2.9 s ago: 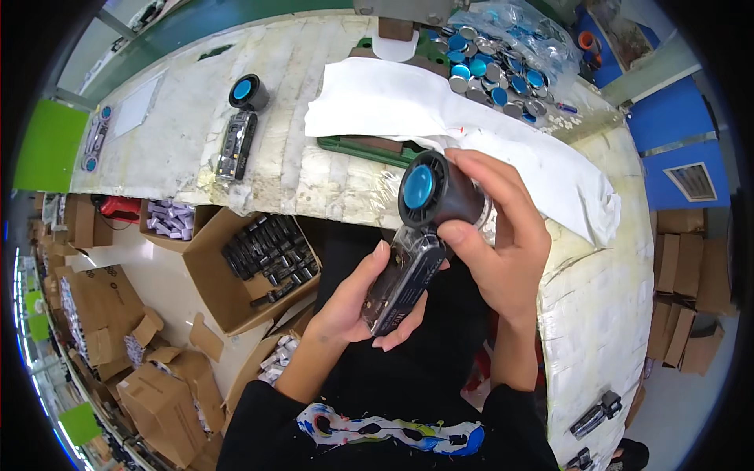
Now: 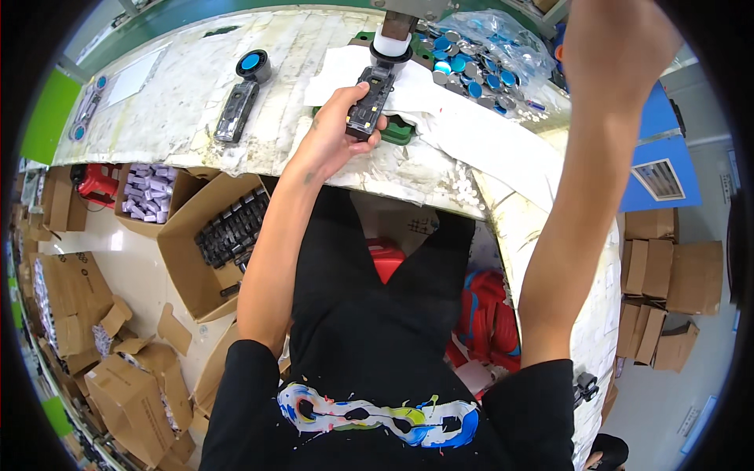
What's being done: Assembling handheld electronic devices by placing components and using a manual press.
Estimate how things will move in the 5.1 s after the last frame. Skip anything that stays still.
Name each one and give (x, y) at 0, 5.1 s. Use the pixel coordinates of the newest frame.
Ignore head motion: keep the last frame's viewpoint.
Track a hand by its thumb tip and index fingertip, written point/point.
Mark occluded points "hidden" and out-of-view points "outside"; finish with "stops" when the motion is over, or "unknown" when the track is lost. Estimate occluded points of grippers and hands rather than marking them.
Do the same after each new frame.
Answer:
black handheld fan: (375, 88) (246, 91)
left hand: (364, 86)/(374, 101) (248, 100)/(226, 88)

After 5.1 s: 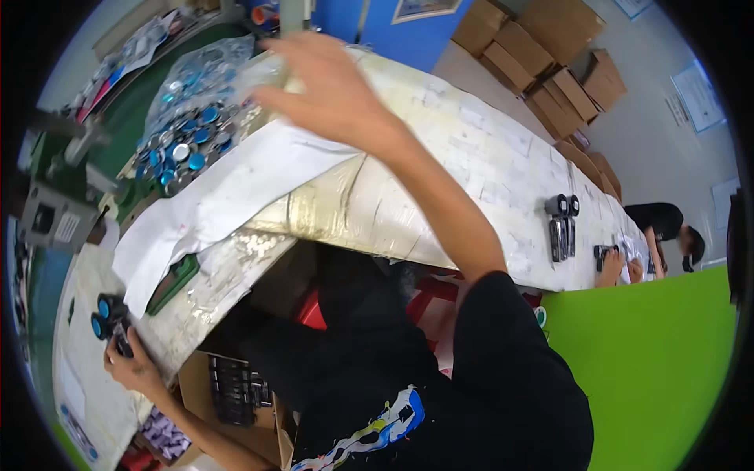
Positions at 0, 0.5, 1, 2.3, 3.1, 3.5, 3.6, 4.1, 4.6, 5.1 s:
black handheld fan: (556, 226) (564, 236) (446, 149) (175, 292) (159, 283) (152, 292) (149, 292) (144, 298) stops
black handheld fan: (571, 226) (577, 228) (457, 132) (433, 145) stops
round blue cap: hidden hidden hidden hidden (291, 150) (181, 185) (153, 214) (139, 237) stops
left hand: (125, 329)/(110, 335) (111, 322)/(101, 325) (230, 303)/(220, 293) (167, 295)/(184, 260) (157, 279)/(171, 260) (158, 278)/(174, 259) (158, 276)/(172, 256) stops
right hand: (272, 87)/(294, 41) (555, 235)/(575, 228) (442, 171)/(464, 148) (199, 135)/(199, 128) (292, 162)/(286, 146) (195, 196)/(187, 177) (165, 222)/(153, 204) (149, 239)/(140, 227) (151, 237)/(140, 231) (158, 242)/(143, 233)

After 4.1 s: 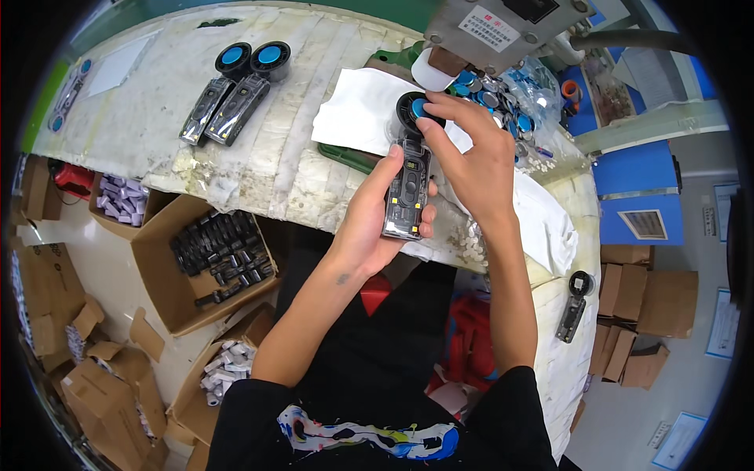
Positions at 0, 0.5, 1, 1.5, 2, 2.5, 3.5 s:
black handheld fan: (410, 171) (411, 171) (410, 171) (407, 170) (387, 254) (388, 282) (172, 89)
round blue cap: (421, 108) (419, 109) (421, 112) (418, 109) (377, 249) (375, 306) (174, 57)
left hand: (389, 149)/(423, 159) (391, 149)/(425, 160) (390, 149)/(426, 157) (389, 144)/(421, 156) (340, 218)/(410, 237) (350, 264)/(415, 259) (186, 101)/(172, 106)
right hand: (428, 126)/(432, 106) (431, 127)/(429, 109) (430, 138)/(430, 114) (414, 147)/(426, 120) (360, 288)/(427, 158) (352, 312)/(415, 222) (499, 209)/(507, 171)

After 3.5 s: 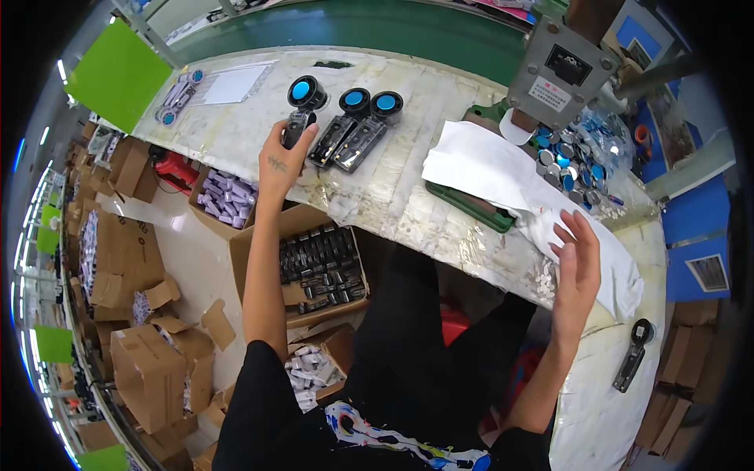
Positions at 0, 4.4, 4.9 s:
black handheld fan: (299, 115) (326, 91) (313, 116)
round blue cap: (300, 89) (345, 56) (323, 90)
left hand: (314, 129)/(297, 130) (341, 109)/(327, 88) (320, 121)/(310, 110)

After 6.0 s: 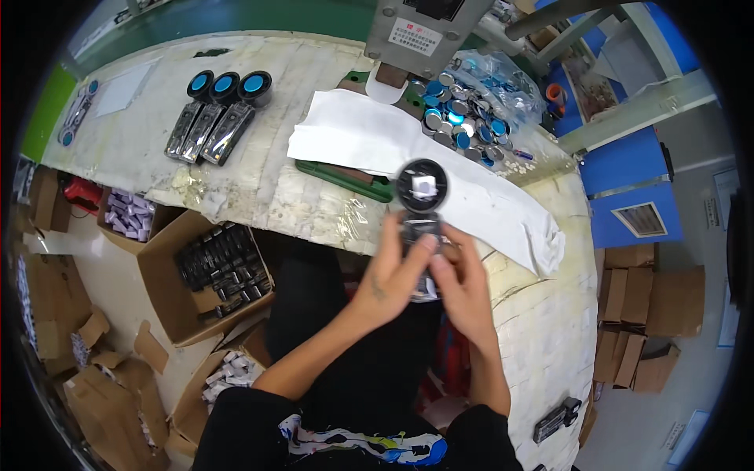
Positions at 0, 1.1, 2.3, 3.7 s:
black handheld fan: (422, 230) (374, 185) (374, 184) (378, 280)
round blue cap: hidden (411, 129) (376, 131) (381, 310)
left hand: (422, 239)/(414, 216) (372, 174)/(375, 177) (374, 174)/(376, 173) (369, 306)/(352, 262)
right hand: (435, 261)/(440, 228) (411, 144)/(417, 121) (386, 153)/(386, 141) (355, 318)/(384, 225)

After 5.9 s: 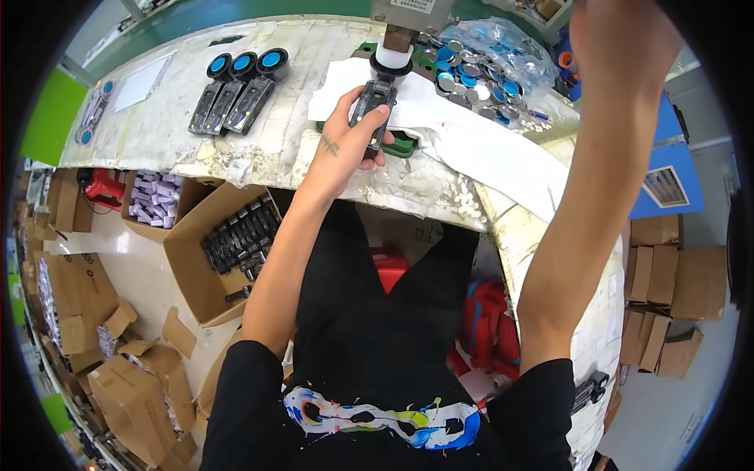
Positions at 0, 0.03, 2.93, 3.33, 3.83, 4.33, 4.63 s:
black handheld fan: (378, 100) (379, 99) (298, 72) (252, 74) (261, 82) stops
black handheld fan: (588, 389) (588, 389) (588, 389) (598, 354) (605, 323) (525, 194) (410, 152)
black handheld fan: (594, 396) (594, 396) (594, 396) (594, 396) (609, 332) (605, 238) (605, 238)
round blue cap: hidden hidden (308, 50) (264, 48) (282, 48) stops
left hand: (388, 110)/(370, 93) (389, 110)/(371, 94) (278, 95)/(275, 70) (257, 79)/(246, 62) (410, 147)/(412, 114) (508, 204)/(500, 169) (424, 145)/(421, 133)

